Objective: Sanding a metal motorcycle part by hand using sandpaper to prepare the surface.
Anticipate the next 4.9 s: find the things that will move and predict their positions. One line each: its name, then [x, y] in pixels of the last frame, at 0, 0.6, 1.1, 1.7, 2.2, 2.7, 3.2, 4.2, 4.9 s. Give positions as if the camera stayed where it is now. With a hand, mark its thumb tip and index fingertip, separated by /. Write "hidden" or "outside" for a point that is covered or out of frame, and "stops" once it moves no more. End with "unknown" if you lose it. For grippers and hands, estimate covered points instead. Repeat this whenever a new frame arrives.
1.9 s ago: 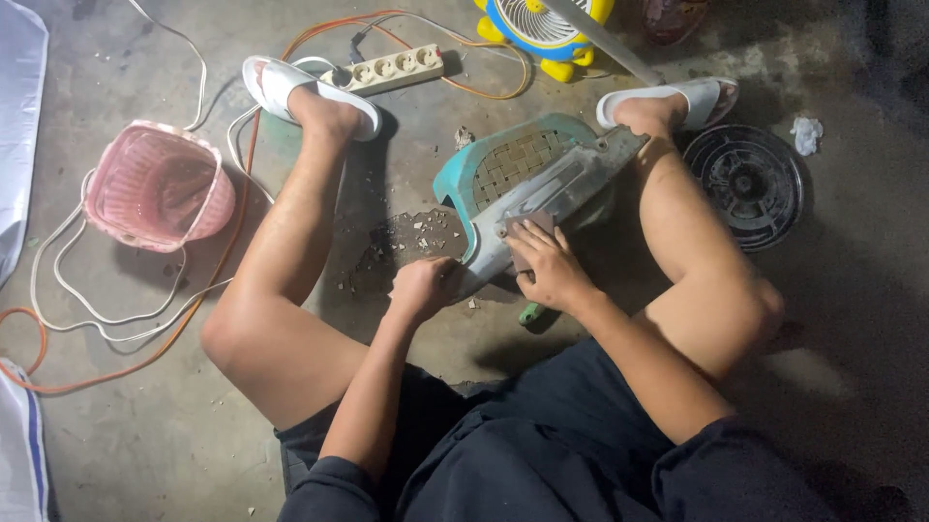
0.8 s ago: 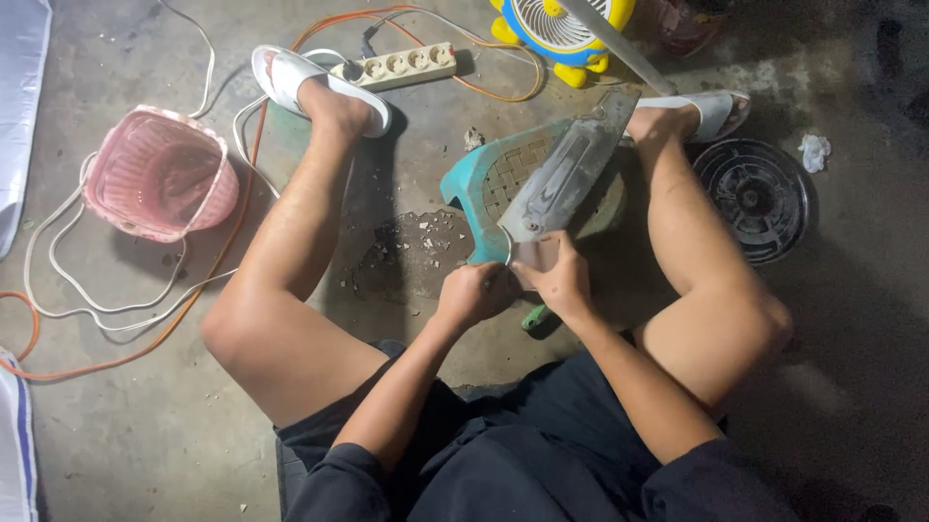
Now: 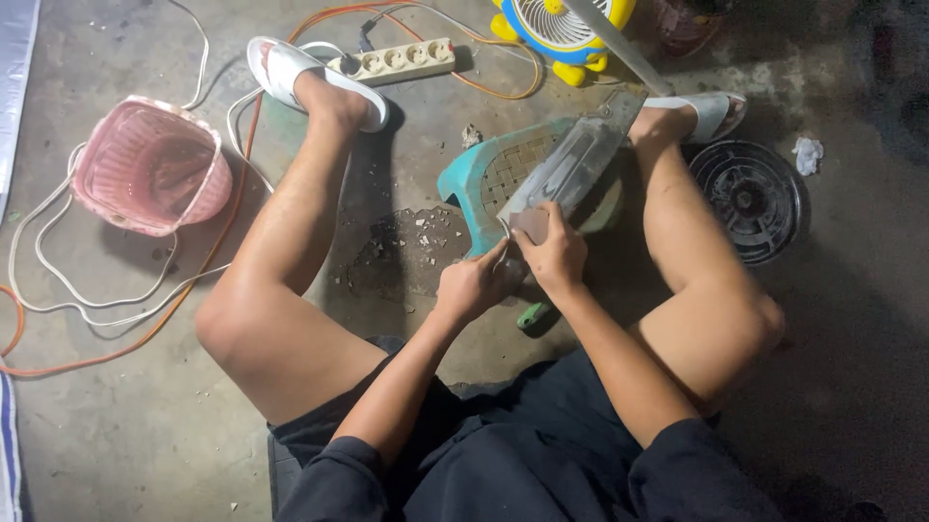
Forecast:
piece of brown sandpaper: [530, 225] [533, 233] [533, 220] [524, 224] [515, 209] [510, 206] [514, 216] [520, 225] [526, 234]
left hand: [499, 273]/[506, 241] [503, 282]/[509, 248] [500, 280]/[504, 245] [500, 278]/[506, 247] [499, 285]/[507, 247] [497, 284]/[505, 246] [493, 281]/[504, 243] [498, 295]/[507, 254] [496, 282]/[508, 247]
right hand: [514, 235]/[539, 211] [522, 245]/[541, 243] [515, 234]/[547, 224] [509, 230]/[530, 225] [498, 211]/[513, 204] [500, 209]/[513, 201] [502, 218]/[513, 211] [508, 227]/[517, 221] [515, 231]/[526, 234]

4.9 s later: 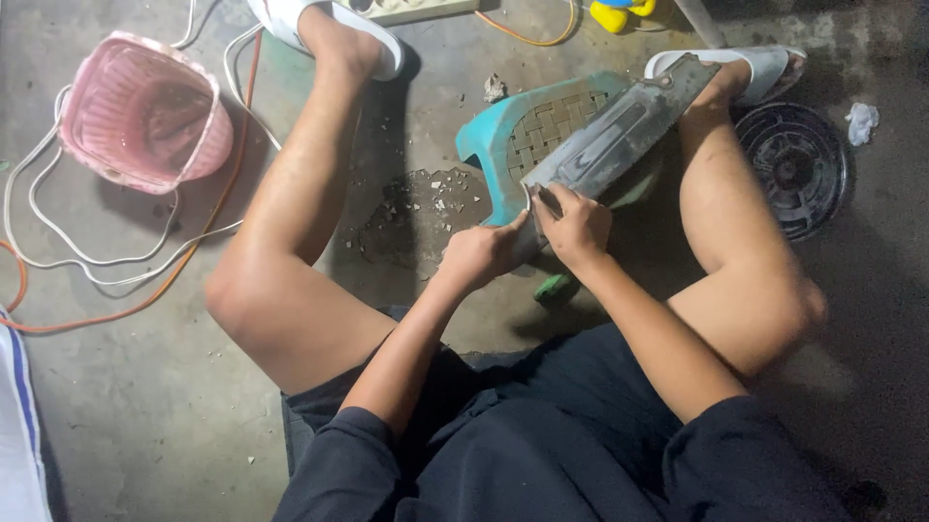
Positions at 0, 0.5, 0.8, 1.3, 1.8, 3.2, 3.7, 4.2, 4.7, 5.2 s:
piece of brown sandpaper: [547, 199] [540, 197] [544, 208] [541, 205] [546, 202] [547, 173] [548, 180] [543, 176] [539, 179] [539, 184]
left hand: [514, 250]/[528, 213] [508, 251]/[524, 215] [507, 247]/[526, 215] [511, 254]/[525, 216] [514, 256]/[526, 224] [510, 252]/[527, 217] [516, 249]/[528, 228] [510, 253]/[526, 233] [511, 253]/[522, 219] [506, 248]/[522, 220]
right hand: [536, 196]/[547, 198] [530, 198]/[540, 195] [533, 209]/[548, 205] [531, 206]/[545, 205] [530, 200]/[546, 196] [530, 179]/[551, 184] [535, 183]/[551, 184] [529, 182]/[546, 173] [523, 184]/[538, 174] [526, 188]/[537, 181]

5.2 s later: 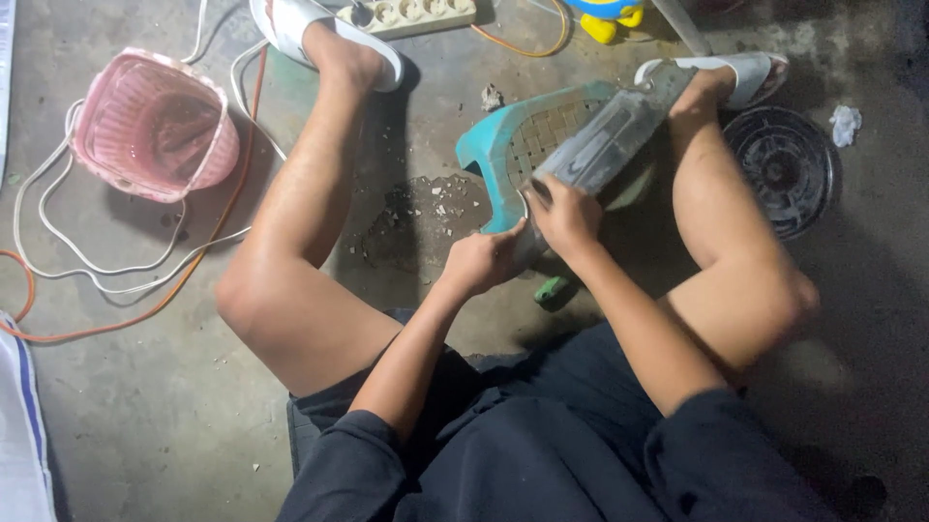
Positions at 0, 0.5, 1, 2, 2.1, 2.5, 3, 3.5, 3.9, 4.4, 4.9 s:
long grey metal motorcycle chain guard: [589, 152] [593, 159] [592, 162] [589, 155] [590, 153] [572, 148] [544, 127] [537, 118] [538, 123] [538, 124] [531, 119]
piece of brown sandpaper: [540, 190] [551, 206] [549, 214] [540, 201] [532, 184] [542, 213] [554, 220] [547, 191] [547, 196] [549, 223] [545, 210]
left hand: [509, 252]/[524, 225] [510, 259]/[522, 226] [508, 261]/[520, 227] [503, 257]/[518, 214] [501, 260]/[517, 216] [513, 255]/[521, 214] [522, 255]/[529, 205] stops
right hand: [528, 193]/[538, 186] [537, 213]/[550, 202] [535, 216]/[547, 213] [528, 204]/[538, 201] [518, 188]/[531, 184] [530, 216]/[546, 209] [536, 220]/[552, 214] [535, 189]/[551, 192] [536, 193]/[550, 200] [532, 219]/[551, 223] [529, 204]/[544, 203]

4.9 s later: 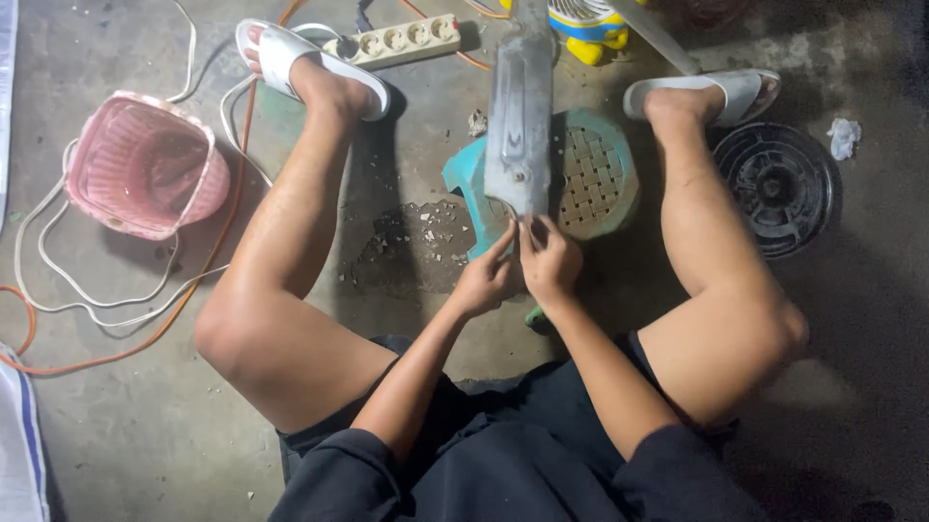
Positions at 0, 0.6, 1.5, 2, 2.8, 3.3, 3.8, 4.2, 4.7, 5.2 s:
long grey metal motorcycle chain guard: [518, 142] [513, 140] [513, 139] [514, 133] [515, 136] [512, 134] [508, 135] [503, 133] [494, 131] [495, 125]
piece of brown sandpaper: [536, 231] [533, 235] [531, 234] [532, 216] [535, 240] [536, 253] [537, 236] [537, 258] [550, 241] [555, 232]
left hand: [510, 269]/[515, 225] [508, 250]/[511, 214] [509, 252]/[511, 216] [509, 249]/[510, 213] [511, 248]/[512, 211] [511, 250]/[515, 214] [512, 250]/[513, 213] [517, 252]/[516, 211] [518, 241]/[518, 207] [517, 274]/[518, 232]
right hand: [519, 225]/[535, 224] [515, 231]/[527, 231] [521, 226]/[526, 225] [515, 215]/[534, 225] [514, 239]/[535, 239] [512, 251]/[533, 257] [517, 243]/[541, 238] [514, 263]/[537, 256] [529, 250]/[558, 247] [532, 234]/[563, 231]

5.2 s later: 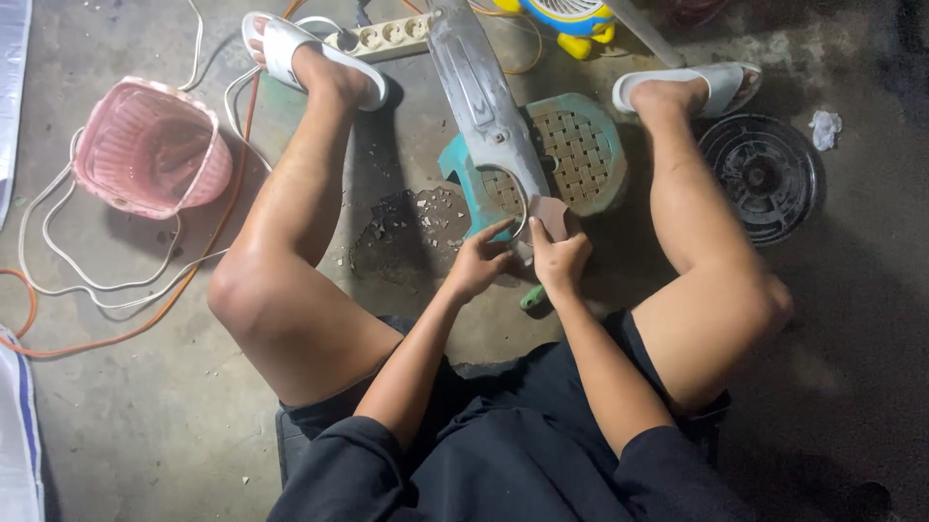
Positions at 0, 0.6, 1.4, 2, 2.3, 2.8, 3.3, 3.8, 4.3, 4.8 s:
piece of brown sandpaper: [550, 216] [556, 214] [564, 218] [570, 214] [562, 219] [563, 216] [554, 220] [550, 232] [577, 224] [564, 223]
right hand: [528, 218]/[558, 216] [537, 223]/[564, 221] [541, 222]/[570, 226] [547, 222]/[579, 225] [541, 229]/[567, 230] [539, 216]/[569, 217] [528, 221]/[556, 223] [519, 228]/[550, 233] [558, 223]/[590, 232] [536, 220]/[569, 224]

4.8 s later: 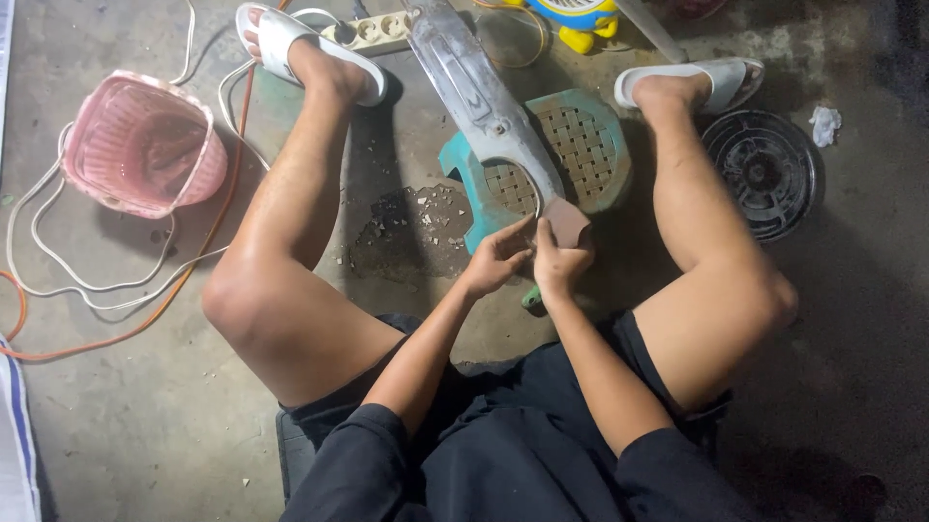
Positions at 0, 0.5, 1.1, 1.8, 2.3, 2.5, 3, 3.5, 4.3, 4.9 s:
piece of brown sandpaper: [565, 220] [562, 222] [561, 223] [570, 223] [567, 230] [557, 237] [559, 232] [559, 225] [553, 205] [545, 194]
left hand: [528, 257]/[531, 218] [530, 256]/[533, 215] [530, 258]/[522, 213] [535, 254]/[525, 209] [528, 262]/[516, 215] [525, 268]/[516, 213] [521, 263]/[510, 209] [524, 257]/[511, 207] [529, 258]/[526, 226] [513, 263]/[515, 229]
right hand: [537, 217]/[570, 221] [536, 223]/[562, 221] [531, 223]/[561, 224] [538, 218]/[575, 223] [544, 224]/[566, 232] [525, 227]/[561, 233] [527, 230]/[555, 232] [528, 228]/[554, 226] [531, 210]/[559, 210] [521, 202]/[544, 200]

